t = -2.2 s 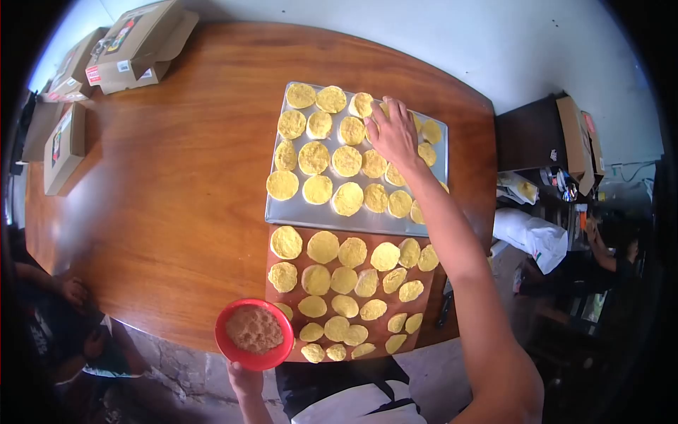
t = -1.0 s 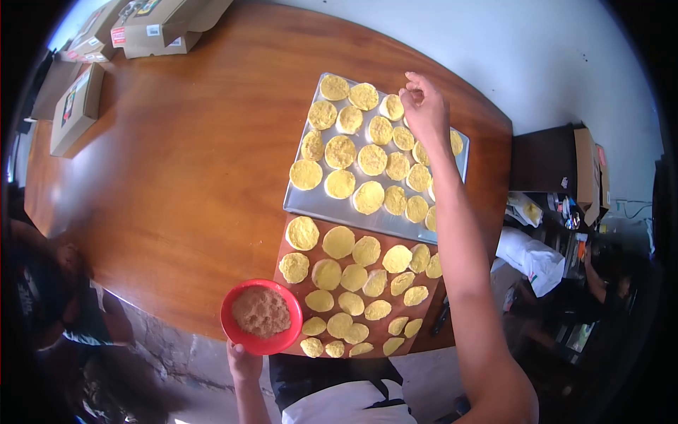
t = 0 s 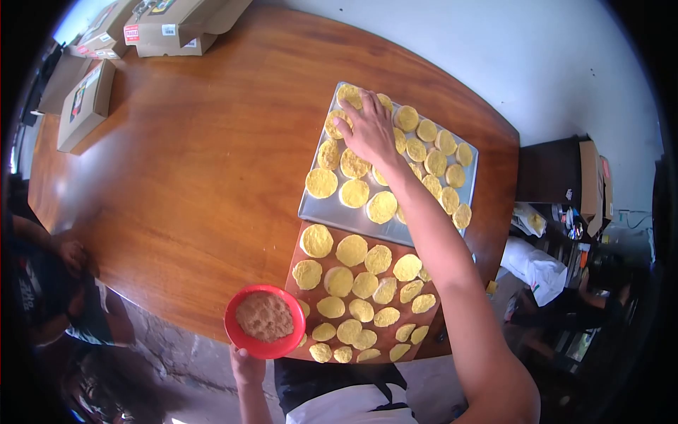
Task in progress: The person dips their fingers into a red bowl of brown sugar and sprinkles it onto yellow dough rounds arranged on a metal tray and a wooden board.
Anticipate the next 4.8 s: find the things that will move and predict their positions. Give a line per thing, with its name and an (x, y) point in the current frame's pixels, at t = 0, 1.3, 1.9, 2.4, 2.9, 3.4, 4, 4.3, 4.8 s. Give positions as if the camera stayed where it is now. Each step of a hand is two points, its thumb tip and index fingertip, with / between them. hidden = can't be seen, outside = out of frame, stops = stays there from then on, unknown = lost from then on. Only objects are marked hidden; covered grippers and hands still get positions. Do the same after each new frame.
red bowl of brown sugar: (265, 321) (272, 270) (276, 269) (278, 256) (241, 235) (227, 251) stops
left hand: (243, 350)/(245, 320) (246, 306)/(258, 279) (257, 306)/(265, 281) (259, 289)/(268, 265) (220, 272)/(229, 249) (205, 283)/(215, 262) (205, 287)/(215, 264) stops
right hand: (340, 118)/(348, 99) (351, 222)/(355, 196) (292, 271)/(285, 253) (286, 259)/(288, 259) (324, 179)/(324, 173) (325, 171)/(325, 168) (328, 179)/(329, 174) (334, 179)/(332, 170) (329, 178)/(328, 168)

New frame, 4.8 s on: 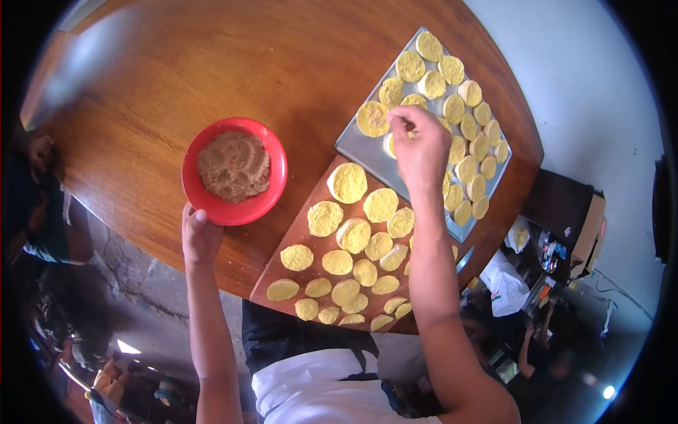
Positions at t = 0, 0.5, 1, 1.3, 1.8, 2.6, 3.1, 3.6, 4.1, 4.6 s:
right hand: (395, 119)/(396, 107) (387, 131)/(387, 114) (381, 145)/(380, 123) (383, 147)/(382, 125) (376, 143)/(373, 121) (373, 137)/(373, 110) (395, 138)/(385, 112) (397, 135)/(382, 109) (403, 149)/(388, 124) (397, 158)/(383, 131)

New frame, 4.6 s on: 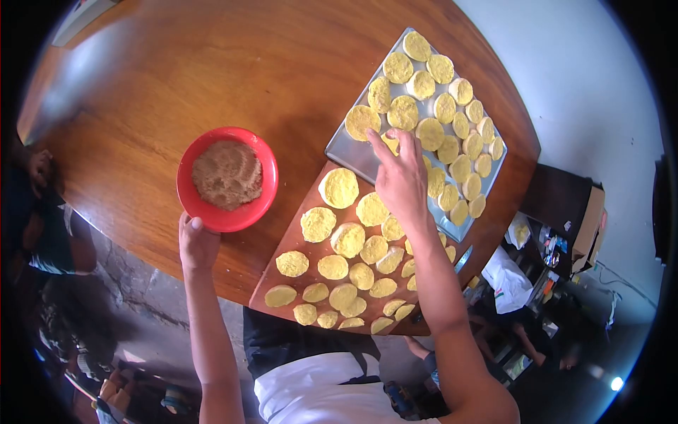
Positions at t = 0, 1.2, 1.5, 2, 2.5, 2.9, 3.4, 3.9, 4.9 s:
right hand: (387, 161)/(372, 134) (384, 129)/(383, 116) (386, 126)/(383, 107) (385, 127)/(384, 112) (410, 139)/(414, 135) (403, 153)/(405, 148) (405, 155)/(405, 147) (407, 150)/(413, 149) (407, 159)/(408, 155)

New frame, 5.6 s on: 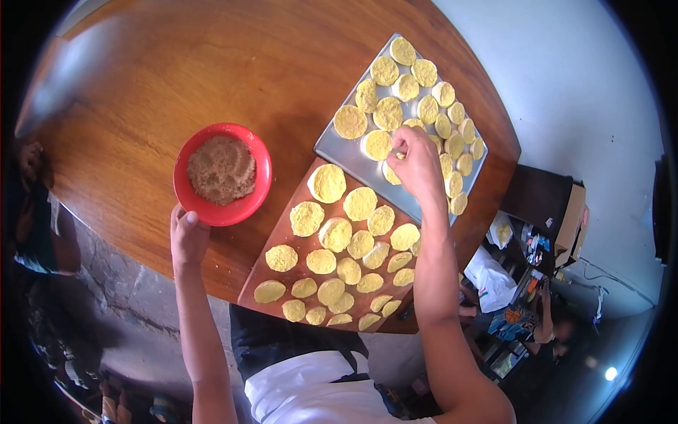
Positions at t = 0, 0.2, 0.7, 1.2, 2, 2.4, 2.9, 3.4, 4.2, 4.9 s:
red bowl of brown sugar: (222, 174) (223, 173) (270, 174) (275, 174) (307, 173) (239, 169) (232, 176) stops
left hand: (188, 212)/(203, 190) (188, 212)/(203, 189) (229, 215)/(244, 188) (234, 213)/(250, 189) (273, 205)/(285, 185) (206, 210)/(218, 186) stops
right hand: (397, 150)/(401, 149) (400, 150)/(404, 148) (393, 149)/(396, 147) (395, 151)/(396, 143) (349, 181)/(350, 176) (405, 147)/(405, 143) (402, 146)/(401, 138) (398, 166)/(386, 141) (383, 171)/(388, 148) (380, 170)/(394, 151)

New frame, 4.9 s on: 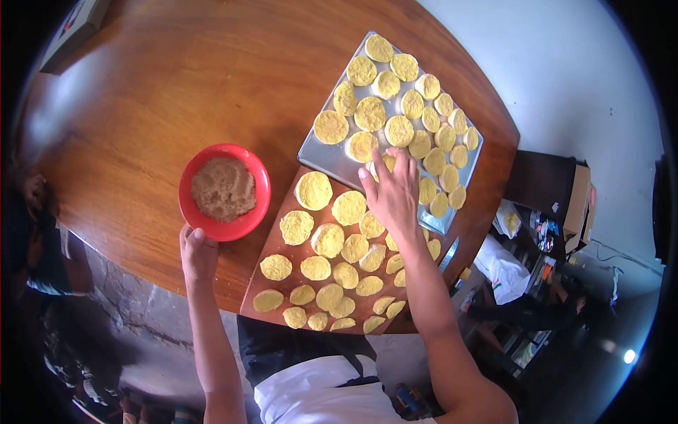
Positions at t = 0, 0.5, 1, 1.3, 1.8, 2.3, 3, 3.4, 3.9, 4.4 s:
red bowl of brown sugar: (225, 192) (224, 193) (225, 192) (225, 192) (225, 193) (230, 196) (240, 200) (366, 266) (407, 293) (391, 286)
right hand: (364, 172)/(378, 151) (364, 177)/(378, 156) (364, 177)/(373, 156) (358, 180)/(363, 157) (359, 164)/(363, 140) (358, 174)/(362, 148) (407, 201)/(417, 180) (379, 291)/(384, 281) (419, 309)/(420, 307) (426, 289)/(426, 291)

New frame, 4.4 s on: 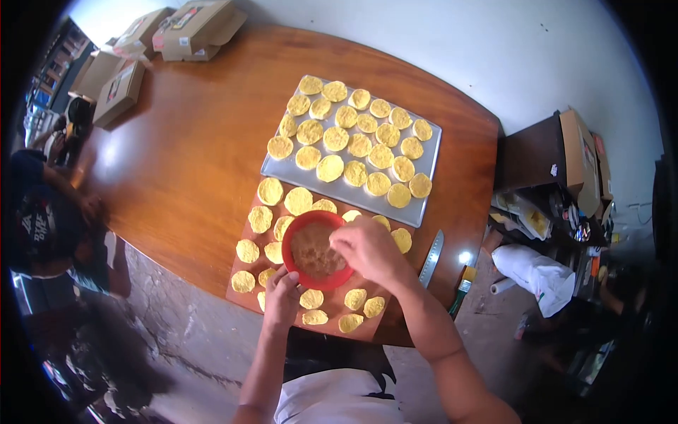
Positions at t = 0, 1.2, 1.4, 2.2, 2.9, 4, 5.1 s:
red bowl of brown sugar: (319, 250) (212, 206) (212, 205) (215, 204) (214, 203) hidden (247, 206)
left hand: (293, 273)/(303, 257) (188, 225)/(203, 212) stops
right hand: (338, 243)/(342, 246) (340, 157)/(340, 153) (338, 162)/(335, 154) (323, 190)/(321, 169) unknown

